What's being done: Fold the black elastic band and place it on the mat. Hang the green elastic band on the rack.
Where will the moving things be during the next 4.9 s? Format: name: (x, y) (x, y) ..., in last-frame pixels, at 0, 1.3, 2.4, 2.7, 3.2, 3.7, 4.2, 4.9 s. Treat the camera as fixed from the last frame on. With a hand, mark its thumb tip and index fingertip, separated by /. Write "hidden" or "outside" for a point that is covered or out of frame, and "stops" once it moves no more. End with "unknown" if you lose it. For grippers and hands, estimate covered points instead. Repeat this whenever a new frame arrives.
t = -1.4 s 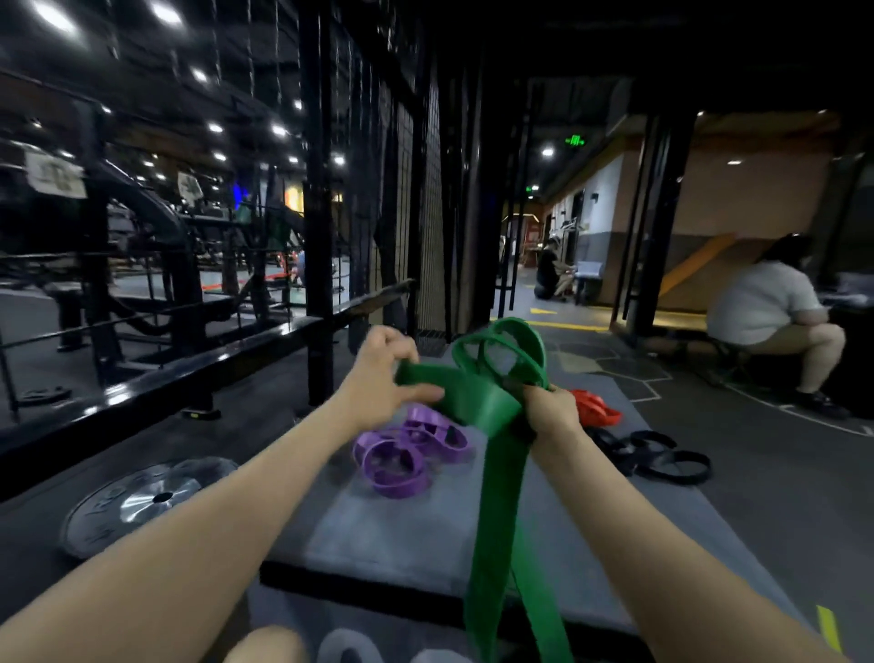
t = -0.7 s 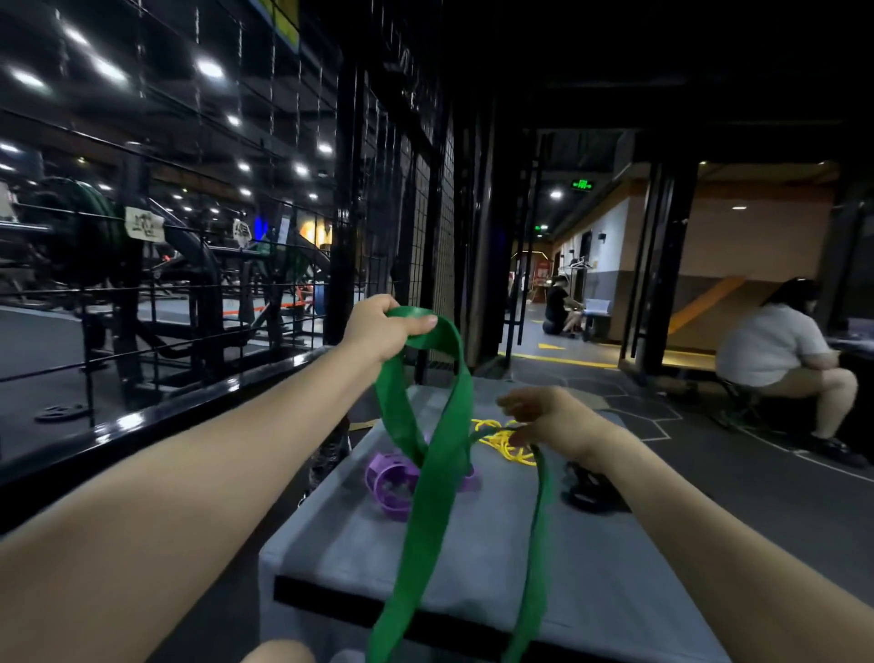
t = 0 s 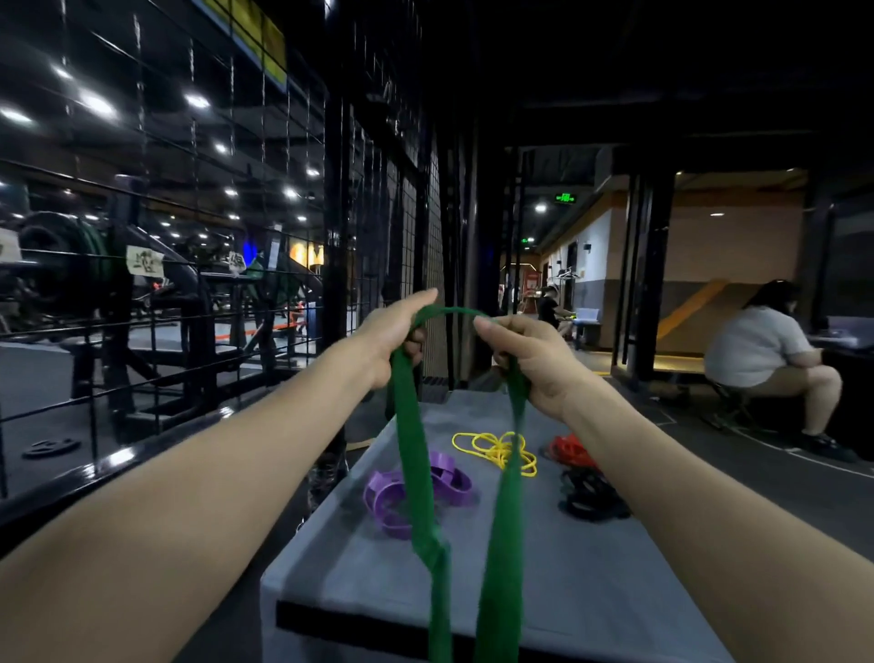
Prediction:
green elastic band: (426, 478) (445, 294) outside outside outside outside outside outside
left hand: (443, 295)/(433, 321) (416, 233)/(423, 257) outside outside outside outside outside outside
right hand: (471, 323)/(479, 333) (419, 254)/(404, 244) outside outside outside outside outside outside

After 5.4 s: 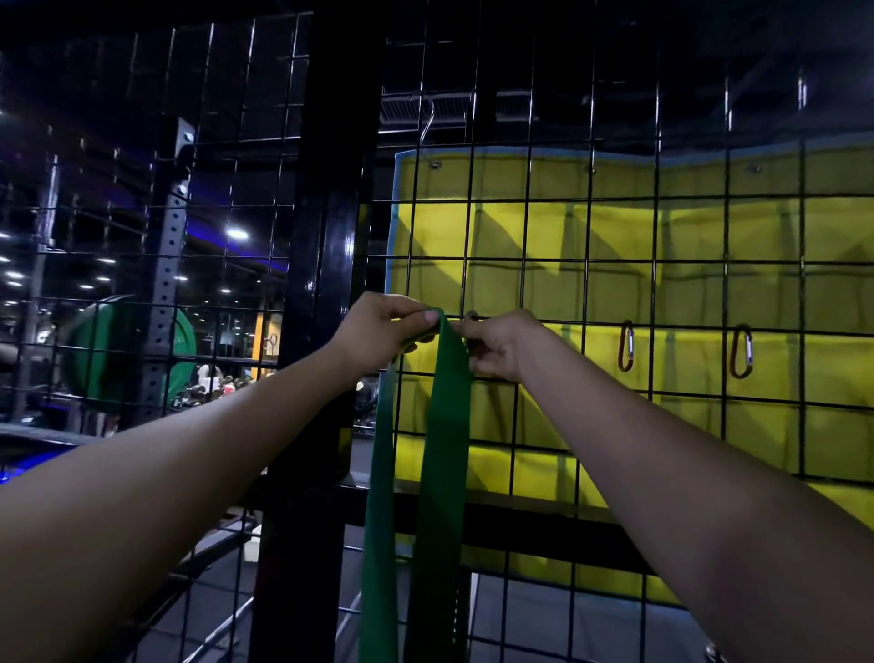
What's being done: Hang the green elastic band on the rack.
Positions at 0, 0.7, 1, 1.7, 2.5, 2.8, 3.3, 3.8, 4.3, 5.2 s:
green elastic band: (437, 478) (436, 472) (440, 475) (471, 484) (480, 506) (485, 524) (477, 543) (470, 555) (449, 597) outside
left hand: (432, 313)/(441, 316) (456, 304)/(459, 307) (451, 318)/(454, 321) (458, 354)/(451, 372) (460, 368)/(457, 378) (463, 363)/(465, 375) (474, 367)/(467, 328) (463, 364)/(480, 334) (459, 400)/(472, 358) outside
right hand: (442, 332)/(456, 332) (449, 324)/(466, 338) (445, 330)/(463, 341) (454, 327)/(473, 345) (466, 337)/(463, 353) (483, 376)/(470, 369) (495, 402)/(474, 357) (490, 400)/(464, 359) (497, 437)/(505, 372) outside

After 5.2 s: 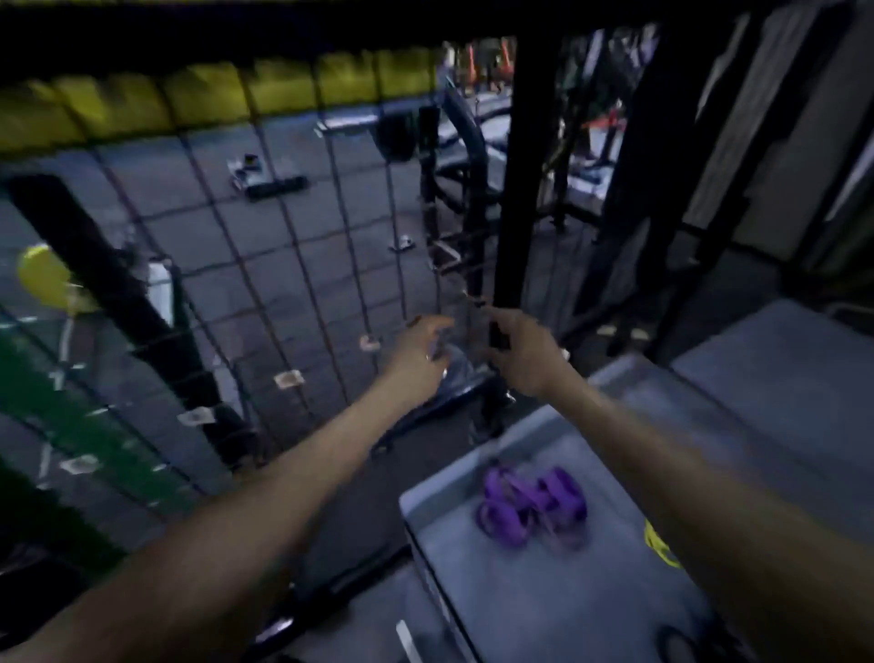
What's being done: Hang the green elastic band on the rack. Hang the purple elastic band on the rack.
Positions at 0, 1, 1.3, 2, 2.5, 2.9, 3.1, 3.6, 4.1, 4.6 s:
purple elastic band: (533, 504) (528, 507) (525, 507) (484, 463) (361, 516) hidden hidden hidden hidden hidden
left hand: (438, 355)/(447, 325) (505, 485)/(488, 467) (493, 485)/(485, 482) (462, 391)/(459, 409) (263, 331)/(267, 285) (103, 120)/(121, 10) (36, 58)/outside outside outside outside
right hand: (487, 353)/(474, 323) (533, 506)/(543, 488) (520, 505)/(528, 494) (497, 381)/(499, 385) (374, 224)/(405, 256) (259, 214)/(289, 167) (114, 118)/(168, 109) outside outside outside

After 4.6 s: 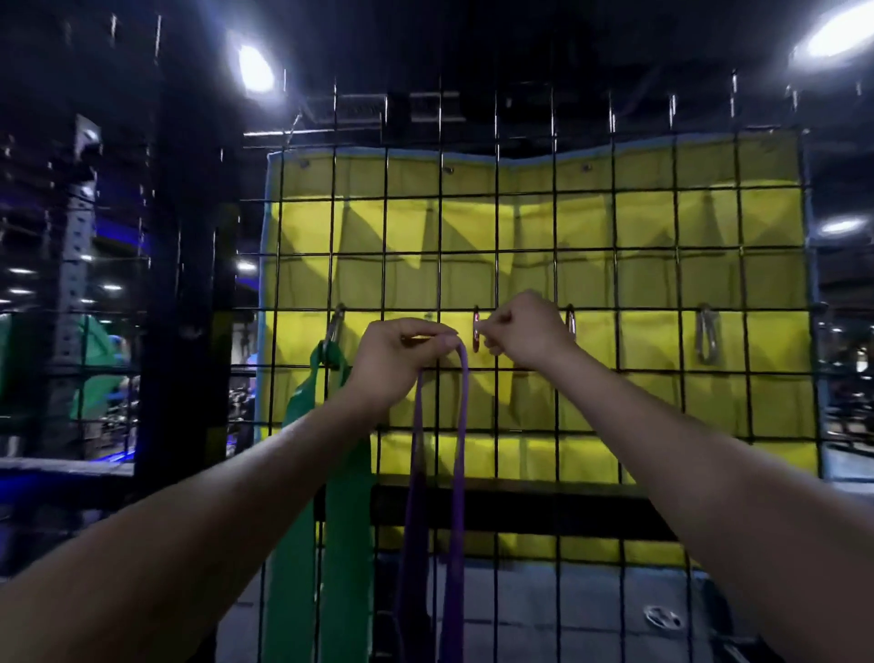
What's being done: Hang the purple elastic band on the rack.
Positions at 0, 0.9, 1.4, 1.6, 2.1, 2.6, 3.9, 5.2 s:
purple elastic band: (437, 499) (435, 484) (427, 477) (425, 473) (437, 469) (445, 447) (445, 476) (449, 469)
left hand: (459, 337)/(461, 328) (450, 313)/(450, 307) (439, 307)/(438, 301) (441, 305)/(440, 299) (446, 311)/(441, 318) (449, 298)/(445, 311) (452, 339)/(454, 350) (445, 336)/(449, 340)
right hand: (473, 321)/(482, 338) (446, 325)/(459, 326) (447, 319)/(450, 326) (449, 320)/(448, 328) (454, 322)/(455, 331) (449, 326)/(457, 330) (445, 316)/(462, 327) (459, 338)/(453, 328)

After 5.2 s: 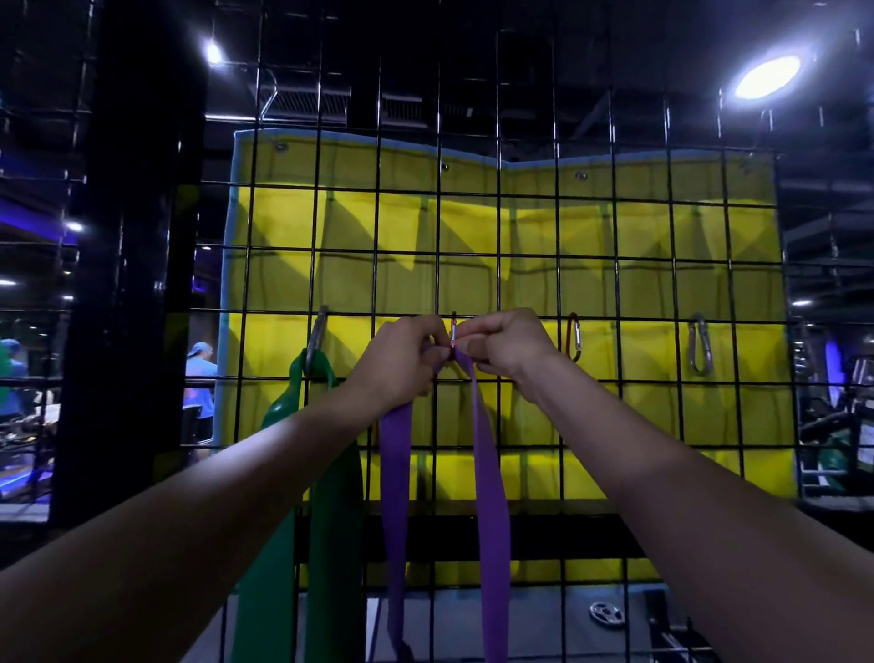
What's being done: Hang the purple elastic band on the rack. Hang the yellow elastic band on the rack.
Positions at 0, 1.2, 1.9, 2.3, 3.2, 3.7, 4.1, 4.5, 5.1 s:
purple elastic band: (448, 492) (472, 651) (497, 500) stops
left hand: (445, 345)/(450, 349) (459, 490)/(446, 414) outside outside unknown
right hand: (459, 347)/(452, 336) (508, 479)/(514, 425) outside unknown

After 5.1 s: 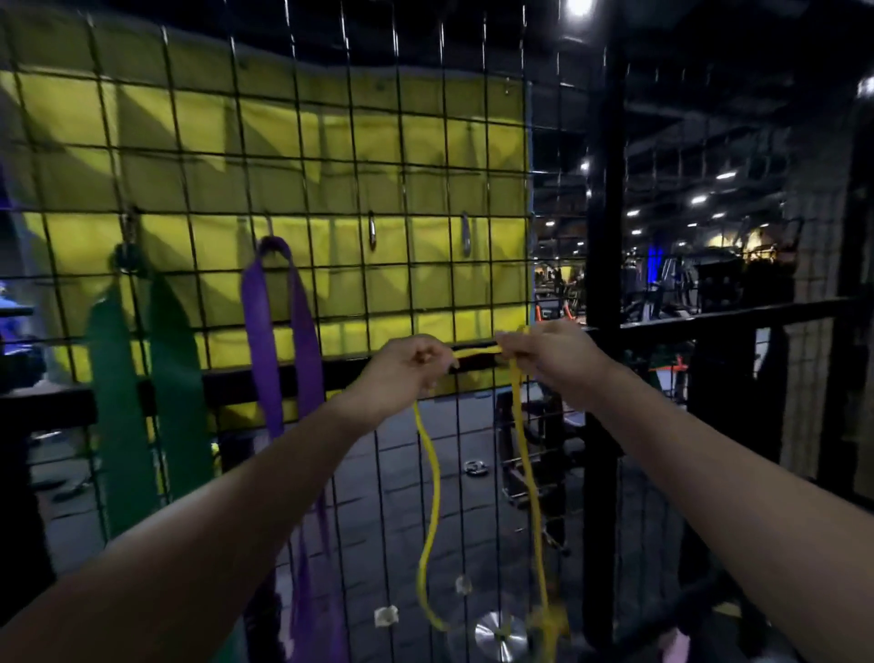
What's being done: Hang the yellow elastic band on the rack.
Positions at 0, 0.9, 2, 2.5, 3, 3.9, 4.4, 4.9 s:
thin yellow elastic band: (492, 485) (393, 359) (376, 323) (376, 321) (375, 333) (382, 389) stops
left hand: (447, 354)/(455, 364) (365, 236)/(369, 236) (359, 223)/(361, 224) (362, 216)/(361, 220) (354, 241)/(367, 240) (371, 301)/(367, 279) (368, 300)/(361, 274) (362, 314)/(353, 284)
right hand: (489, 333)/(506, 357) (401, 231)/(394, 244) (355, 217)/(367, 225) (353, 217)/(365, 228) (359, 216)/(369, 228) (398, 274)/(389, 261) (367, 231)/(366, 235) (359, 251)/(366, 235)

